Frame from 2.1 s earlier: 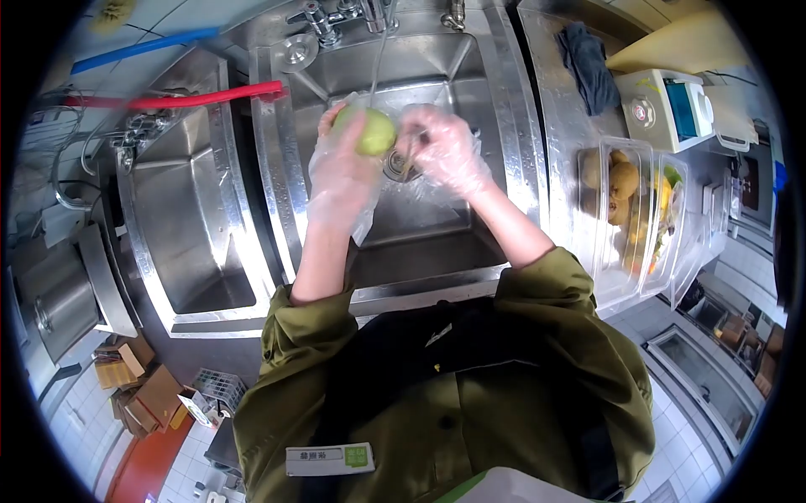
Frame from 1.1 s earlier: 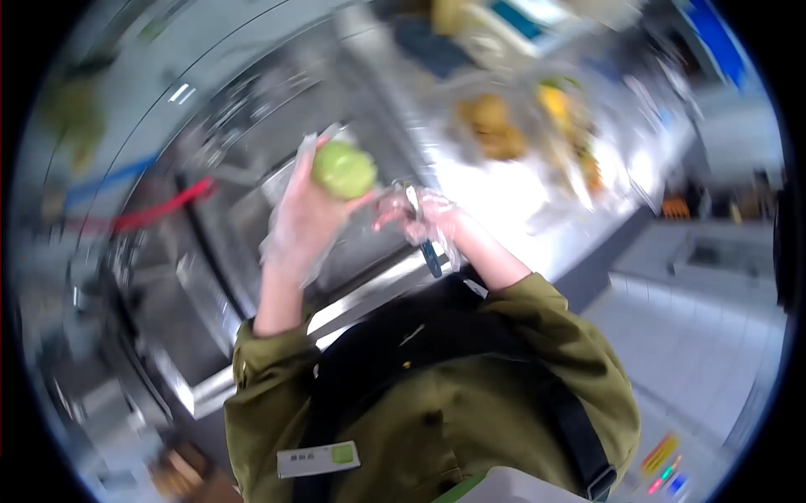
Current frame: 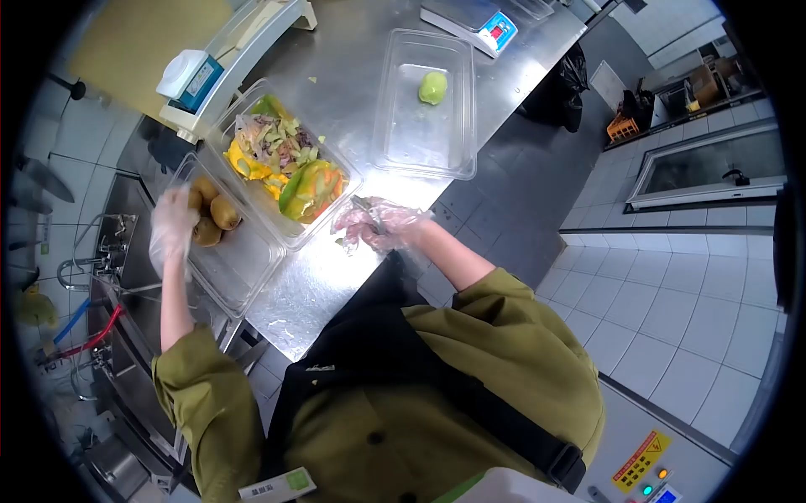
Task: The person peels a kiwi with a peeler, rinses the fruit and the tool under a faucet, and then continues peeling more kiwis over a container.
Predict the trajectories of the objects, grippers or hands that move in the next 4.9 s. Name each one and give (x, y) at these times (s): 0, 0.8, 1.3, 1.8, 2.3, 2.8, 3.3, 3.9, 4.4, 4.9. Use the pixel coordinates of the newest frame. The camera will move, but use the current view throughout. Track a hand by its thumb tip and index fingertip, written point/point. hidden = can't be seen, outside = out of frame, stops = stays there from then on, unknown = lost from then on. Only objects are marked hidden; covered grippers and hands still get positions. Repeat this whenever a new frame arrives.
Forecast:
metal peeler with dark handle: (375, 220) (299, 180) (294, 189) (274, 204) (206, 218) (307, 127) (307, 111) (270, 144) (246, 134) (281, 134)
kiwi fruit: (205, 231) (201, 234) (208, 227) (199, 261) (207, 248) (241, 209) (246, 198) (144, 243) (212, 196) (129, 240)
left hand: (190, 191)/(191, 194) (227, 243)/(225, 243) (234, 218)/(216, 198) (179, 264)/(196, 246) (173, 242)/(199, 222) (217, 192)/(244, 189) (222, 181)/(241, 175) (124, 243)/(139, 226) (193, 179)/(213, 173) (120, 229)/(125, 235)
right hand: (347, 220)/(340, 226) (266, 133)/(256, 162) (247, 169)/(256, 183) (241, 216)/(243, 219) (189, 238)/(181, 216) (286, 145)/(289, 133) (278, 128)/(284, 112) (253, 144)/(256, 128) (227, 151)/(230, 140) (264, 144)/(273, 126)

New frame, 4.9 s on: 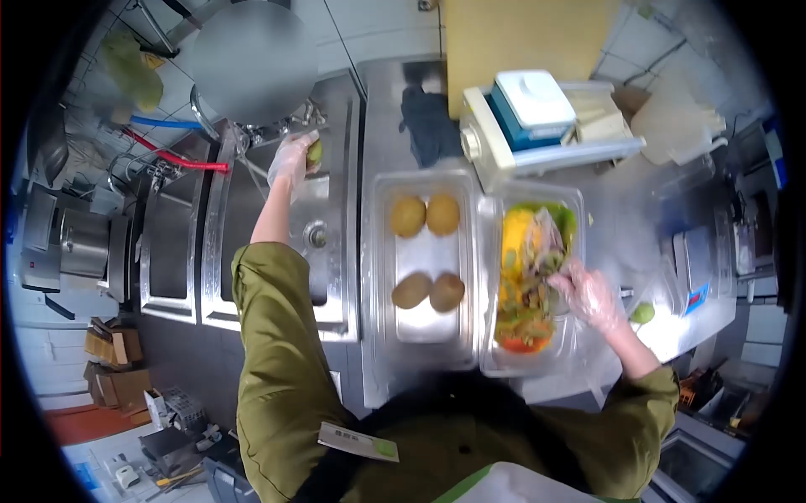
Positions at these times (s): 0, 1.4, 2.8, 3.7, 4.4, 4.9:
metal peeler with dark handle: (573, 292) (572, 322) (583, 312) (588, 297) stops
kiwi fruit: (312, 152) (513, 299) (518, 314) (516, 334) (521, 314) (516, 305)
left hand: (314, 134)/(311, 141) (514, 287)/(515, 272) (509, 290)/(526, 303) (512, 305)/(536, 313) (526, 317)/(515, 277) (490, 306)/(509, 276)
right hand: (554, 280)/(572, 273) (545, 313)/(562, 306) (563, 300)/(577, 292) (573, 282)/(582, 269) (573, 286)/(583, 279) (579, 284)/(590, 277)

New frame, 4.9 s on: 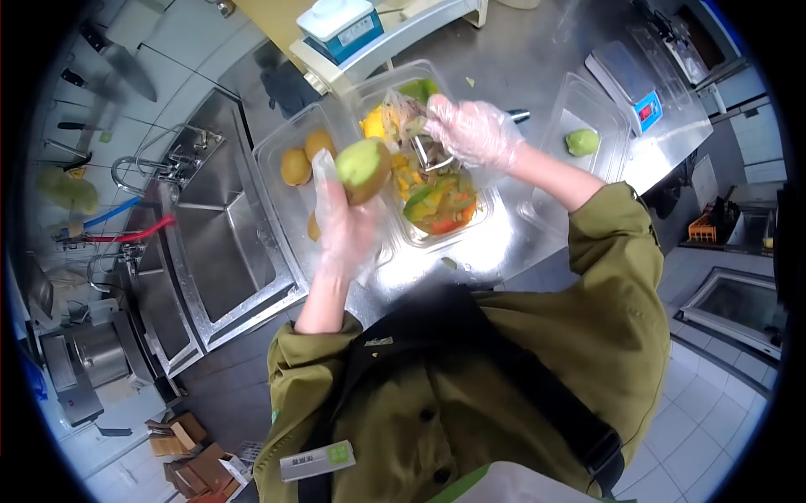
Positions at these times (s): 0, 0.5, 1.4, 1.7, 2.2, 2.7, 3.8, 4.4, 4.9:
metal peeler with dark handle: (453, 138) (446, 152) (438, 146) (443, 138) (449, 129) (425, 139) (449, 128) (452, 150) (449, 144)
kiwi fruit: (361, 171) (378, 188) (383, 174) (370, 172) (364, 180) (367, 171) (371, 176) (374, 163) (384, 176)
left hand: (316, 180)/(350, 154) (353, 181)/(361, 170) (349, 154)/(377, 149) (348, 159)/(359, 154) (321, 178)/(343, 156) (331, 161)/(354, 154) (344, 179)/(354, 159) (366, 162)/(377, 134) (387, 184)/(373, 147)
right hand: (431, 125)/(443, 113) (403, 147)/(418, 128) (409, 136)/(417, 121) (403, 143)/(410, 123) (421, 118)/(437, 106) (389, 139)/(405, 125) (417, 116)/(431, 103) (419, 134)/(434, 124) (417, 132)/(429, 116)

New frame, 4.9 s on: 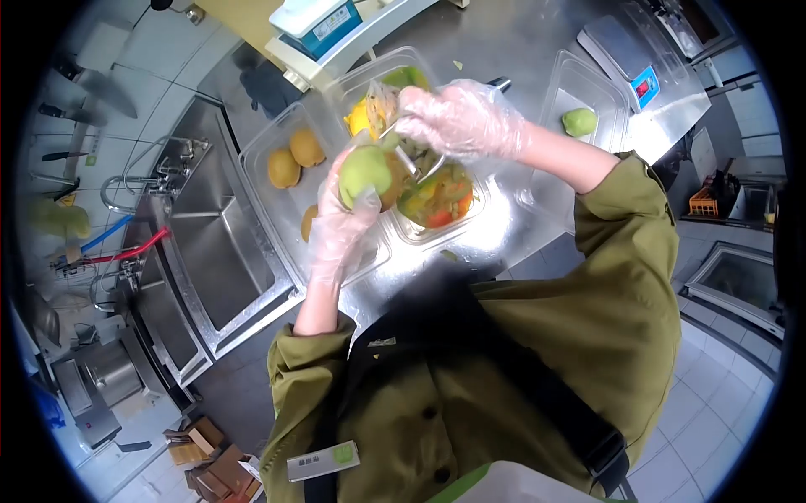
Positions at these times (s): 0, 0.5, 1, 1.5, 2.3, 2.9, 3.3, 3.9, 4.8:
metal peeler with dark handle: (438, 138) (413, 151) (416, 155) (428, 134) (415, 141) (430, 117) (404, 151) (436, 130) (427, 142)
kiwi fruit: (371, 177) (354, 183) (348, 171) (345, 182) (351, 170) (348, 187) (358, 169) (337, 168) (357, 174)
left hand: (375, 187)/(358, 146) (356, 199)/(348, 152) (367, 182)/(337, 143) (329, 201)/(339, 165) (353, 171)/(343, 141) (318, 208)/(340, 165) (346, 183)/(349, 155) (319, 186)/(325, 146) (335, 183)/(349, 153)
right hand: (403, 128)/(415, 110) (379, 149)/(387, 127) (383, 148)/(391, 132) (395, 132)/(406, 113) (379, 137)/(397, 115) (393, 116)/(405, 100) (372, 147)/(385, 128) (409, 109)/(421, 97) (396, 127)/(404, 115)

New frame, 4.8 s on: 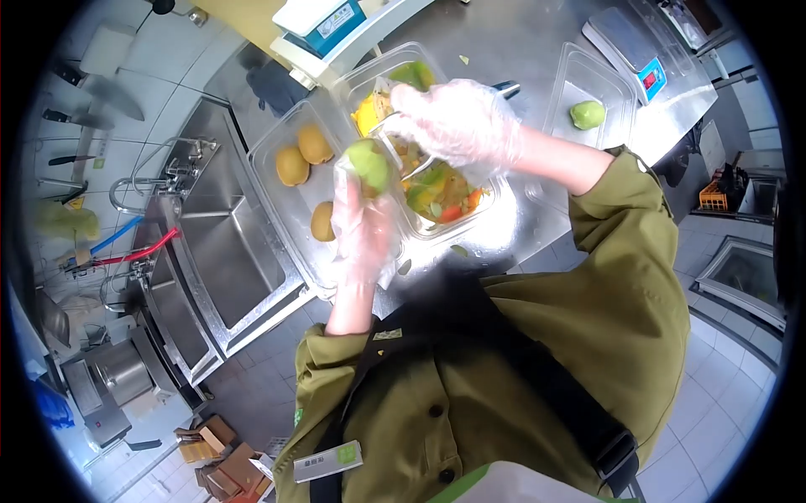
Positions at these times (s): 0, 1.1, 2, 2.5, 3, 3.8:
metal peeler with dark handle: (435, 136) (422, 134) (426, 105) (406, 132) (417, 125) (412, 118)
kiwi fruit: (365, 169) (373, 191) (342, 189) (380, 183) (381, 177) (367, 185)
left hand: (342, 178)/(356, 148) (358, 186)/(365, 156) (365, 208)/(317, 138) (338, 164)/(380, 145) (331, 166)/(382, 147) (323, 173)/(368, 159)
right hand: (402, 121)/(410, 109) (394, 137)/(397, 119) (396, 107)/(402, 87) (379, 141)/(379, 114) (386, 131)/(384, 111) (384, 126)/(384, 107)

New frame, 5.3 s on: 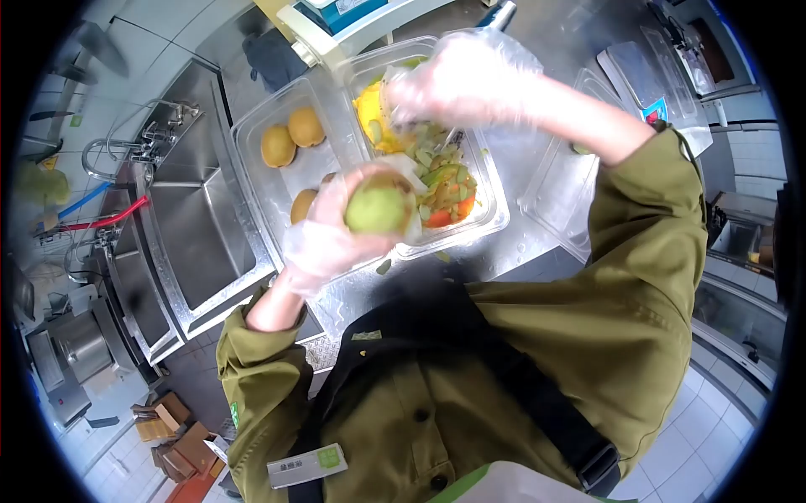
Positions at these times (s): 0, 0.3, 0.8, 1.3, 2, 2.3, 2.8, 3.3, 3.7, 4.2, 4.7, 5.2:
metal peeler with dark handle: (441, 107) (422, 132) (439, 114) (444, 125) (446, 125) (438, 132) (473, 110) (463, 138) (463, 130) (449, 138) (430, 158) (459, 134)
kiwi fruit: (379, 206) (384, 182) (385, 172) (387, 150) (411, 162) (395, 173) (383, 174) (337, 156) (328, 155) (370, 149) (398, 151) (391, 150)
left hand: (401, 239)/(398, 173) (402, 212)/(385, 152) (393, 200)/(378, 145) (415, 161)/(399, 128) (428, 180)/(402, 126) (410, 187)/(386, 139) (398, 174)/(382, 138) (374, 158)/(332, 114) (363, 147)/(330, 103) (387, 148)/(366, 100) (402, 159)/(394, 97) (405, 167)/(386, 115)
right hand: (401, 117)/(402, 98) (391, 133)/(394, 106) (403, 123)/(411, 98) (427, 123)/(435, 129) (417, 123)/(416, 91) (407, 118)/(414, 95) (430, 98)/(446, 75) (423, 124)/(442, 106) (421, 111)/(438, 95) (426, 129)/(415, 106) (429, 150)/(417, 125) (435, 133)/(412, 108)

